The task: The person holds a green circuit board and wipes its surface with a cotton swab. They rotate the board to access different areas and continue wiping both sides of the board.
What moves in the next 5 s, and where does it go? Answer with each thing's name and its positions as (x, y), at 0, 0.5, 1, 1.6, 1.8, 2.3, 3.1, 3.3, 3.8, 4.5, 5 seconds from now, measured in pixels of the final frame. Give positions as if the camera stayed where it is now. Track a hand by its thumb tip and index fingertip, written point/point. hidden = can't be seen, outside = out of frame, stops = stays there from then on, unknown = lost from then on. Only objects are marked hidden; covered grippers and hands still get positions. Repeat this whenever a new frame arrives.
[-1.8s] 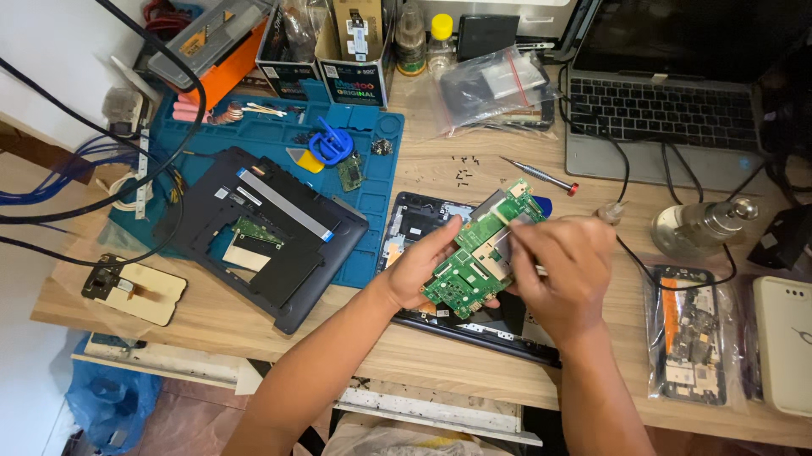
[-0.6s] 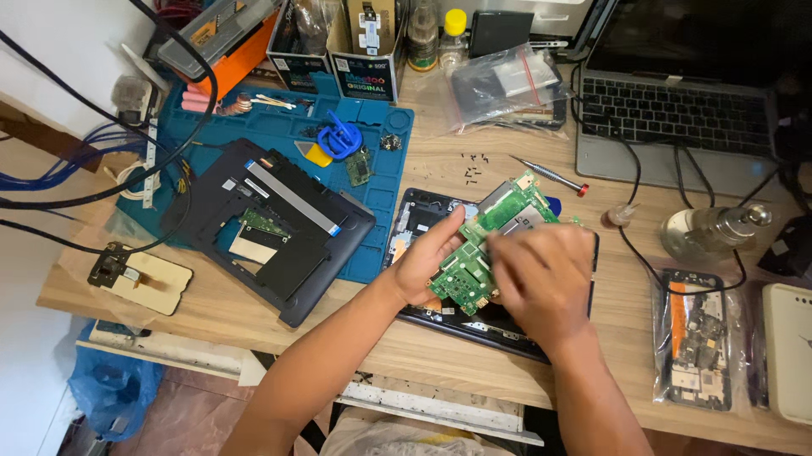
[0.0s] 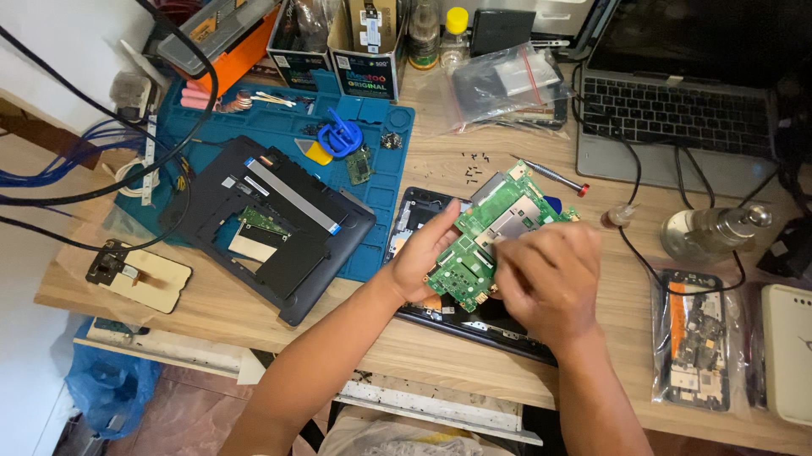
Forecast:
green circuit board with silver shield: (492, 233) (494, 229) (493, 226) (496, 232) (499, 233) (501, 234) (502, 239) (503, 239) (484, 213) stops
cotton swab: (487, 242) (479, 239) (485, 228) (501, 215) (506, 213) (528, 202) (510, 215) (512, 213) (467, 242) (457, 240) (463, 231)
left hand: (447, 206)/(479, 227) (433, 207)/(463, 221) (437, 211)/(460, 225) (464, 195)/(497, 219) (467, 195)/(500, 220) (475, 194)/(514, 211) (474, 206)/(516, 224) (477, 202)/(516, 223) (430, 197)/(470, 213) (438, 186)/(481, 208) (442, 188)/(474, 214)
right hand: (503, 250)/(500, 257) (494, 249)/(490, 254) (495, 240)/(492, 246) (509, 229)/(508, 230) (519, 224)/(515, 228) (532, 219)/(531, 220) (525, 230)/(517, 234) (526, 230)/(523, 231) (482, 252)/(481, 260) (473, 252)/(469, 253) (474, 246)/(472, 250)

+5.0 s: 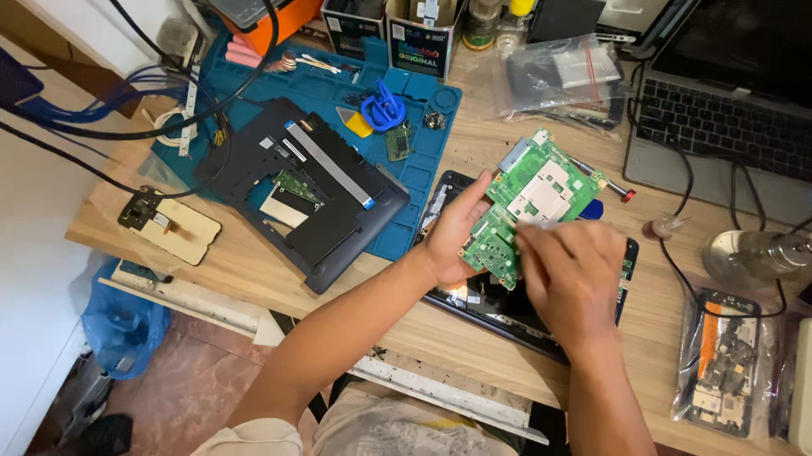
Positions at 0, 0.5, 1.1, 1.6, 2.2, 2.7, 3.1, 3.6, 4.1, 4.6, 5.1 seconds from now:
green circuit board with silver shield: (529, 206) (526, 204) (519, 192) (516, 187) (511, 181) (508, 179) (513, 181) stops
cotton swab: (513, 220) (503, 240) (485, 247) (497, 244) (498, 247) (501, 245) (486, 250) (477, 252) (483, 250) (496, 237) (504, 235)
left hand: (491, 174)/(514, 206) (486, 174)/(505, 203) (482, 159)/(505, 186) (474, 152)/(540, 174) (465, 153)/(533, 172) (463, 150)/(530, 165) (467, 153)/(534, 170) (473, 155)/(538, 174) (475, 159)/(542, 177) (476, 157)/(540, 176) (474, 147)/(538, 169)
right hand: (522, 237)/(520, 241) (509, 251)/(511, 258) (498, 261)/(498, 267) (514, 256)/(510, 259) (514, 260)/(512, 266) (521, 257)/(517, 262) (505, 260)/(500, 267) (494, 263)/(493, 270) (499, 262)/(496, 267) (512, 252)/(511, 255) (521, 251)/(516, 257)

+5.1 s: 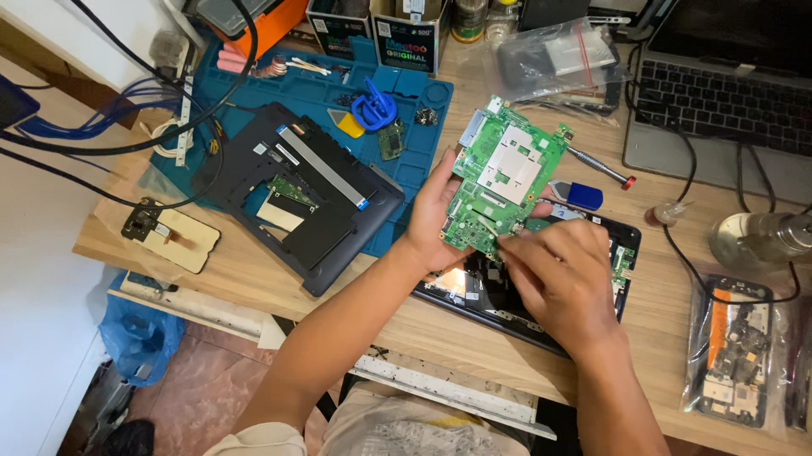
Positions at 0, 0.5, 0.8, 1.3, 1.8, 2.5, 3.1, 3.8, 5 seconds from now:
cotton swab: (491, 231) (496, 225) (507, 232) (509, 227) (537, 199) (527, 207) (536, 200) (525, 219) (520, 225)
left hand: (457, 143)/(524, 161) (457, 146)/(525, 161) (456, 159)/(518, 165) (473, 169)/(530, 162) (481, 169)/(526, 172) (493, 167)/(476, 197) (495, 170)/(465, 199) (490, 168)/(492, 182) (491, 171)/(489, 185)
right hand: (509, 246)/(504, 253) (518, 241)/(509, 249) (520, 256)/(520, 254) (526, 254)/(522, 243) (553, 223)/(551, 216) (548, 215)/(538, 221) (558, 213)/(547, 212) (546, 228)/(535, 231) (543, 232)/(529, 238)

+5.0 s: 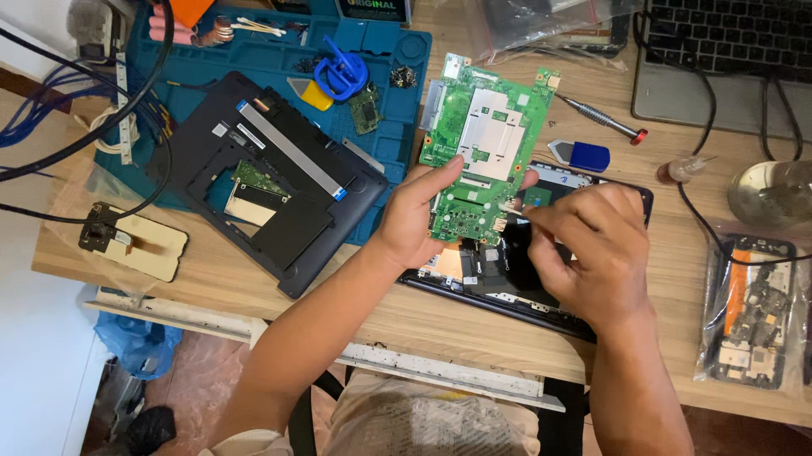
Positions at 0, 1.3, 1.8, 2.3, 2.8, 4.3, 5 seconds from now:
green circuit board with silver shield: (483, 148) (479, 144) (477, 142) (466, 140) stops
cotton swab: (516, 212) (505, 221) (505, 221) (494, 228) (499, 227) (506, 223) (489, 224)
left hand: (478, 155)/(477, 171) (466, 154)/(490, 164) (463, 156)/(492, 157) (458, 148)/(457, 168) (458, 142)/(448, 166) (451, 140)/(448, 159) (445, 145)/(472, 160)
right hand: (544, 217)/(528, 227) (528, 225)/(519, 233) (529, 227)/(520, 237) (514, 236)/(510, 243) (518, 233)/(515, 243) (531, 230)/(519, 238) (511, 232)/(504, 237)

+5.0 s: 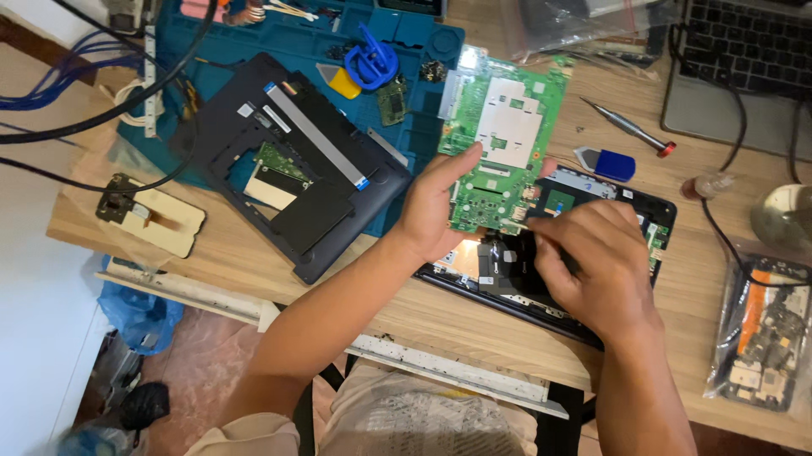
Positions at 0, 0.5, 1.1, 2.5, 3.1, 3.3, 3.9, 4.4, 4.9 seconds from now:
green circuit board with silver shield: (504, 139) (505, 142) (496, 141) (519, 154) (521, 156) (529, 163) (523, 156) (514, 149) (510, 148)
cotton swab: (519, 225) (512, 229) (482, 231) (479, 229) (494, 210) (497, 212) (492, 227) (499, 220) (502, 221)
left hand: (487, 142)/(510, 160) (496, 146)/(519, 160) (437, 122)/(514, 129) (439, 142)/(543, 152) (444, 142)/(545, 152) (455, 148)/(530, 162) (447, 142)/(547, 154) (440, 137)/(542, 147) (437, 137)/(533, 139)
right hand: (541, 235)/(533, 240) (532, 238)/(523, 242) (503, 233)/(498, 240) (495, 235)/(493, 237) (515, 226)/(510, 222) (517, 223)/(515, 222) (513, 236)/(507, 238) (523, 231)/(516, 231) (521, 230)/(517, 229)

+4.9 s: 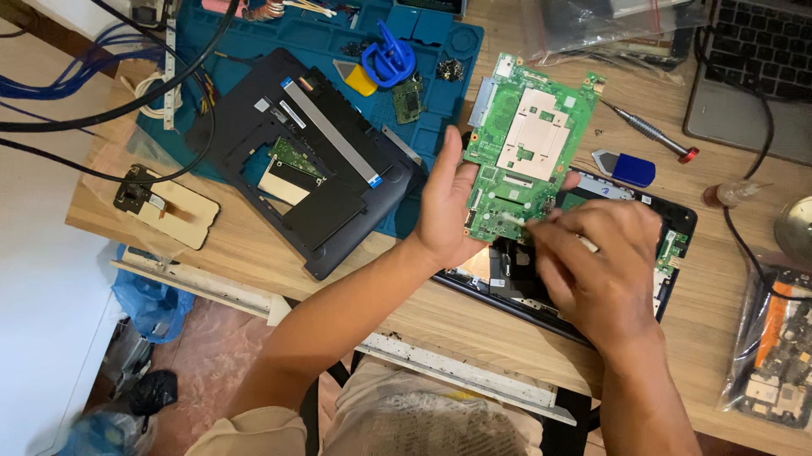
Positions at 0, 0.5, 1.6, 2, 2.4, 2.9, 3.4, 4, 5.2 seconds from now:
green circuit board with silver shield: (528, 148) (519, 144) (505, 139) (506, 139) (508, 139) (518, 145) (520, 146) (500, 143) (499, 139)
cotton swab: (518, 222) (512, 228) (513, 224) (534, 217) (541, 211) (550, 206) (550, 207) (540, 193) (542, 192)
left hand: (454, 135)/(552, 139) (446, 132)/(537, 124) (437, 133)/(528, 121) (436, 134)/(524, 117) (441, 134)/(528, 121) (451, 137)/(537, 121) (453, 137)/(541, 124) (473, 160)/(534, 130) (467, 161)/(531, 125)
right hand: (538, 232)/(534, 231) (534, 239)/(529, 239) (536, 238)/(528, 232) (557, 230)/(548, 228) (566, 220)/(557, 218) (572, 219)/(566, 222) (568, 221)/(565, 228) (554, 220)/(545, 213) (557, 218)/(544, 217)

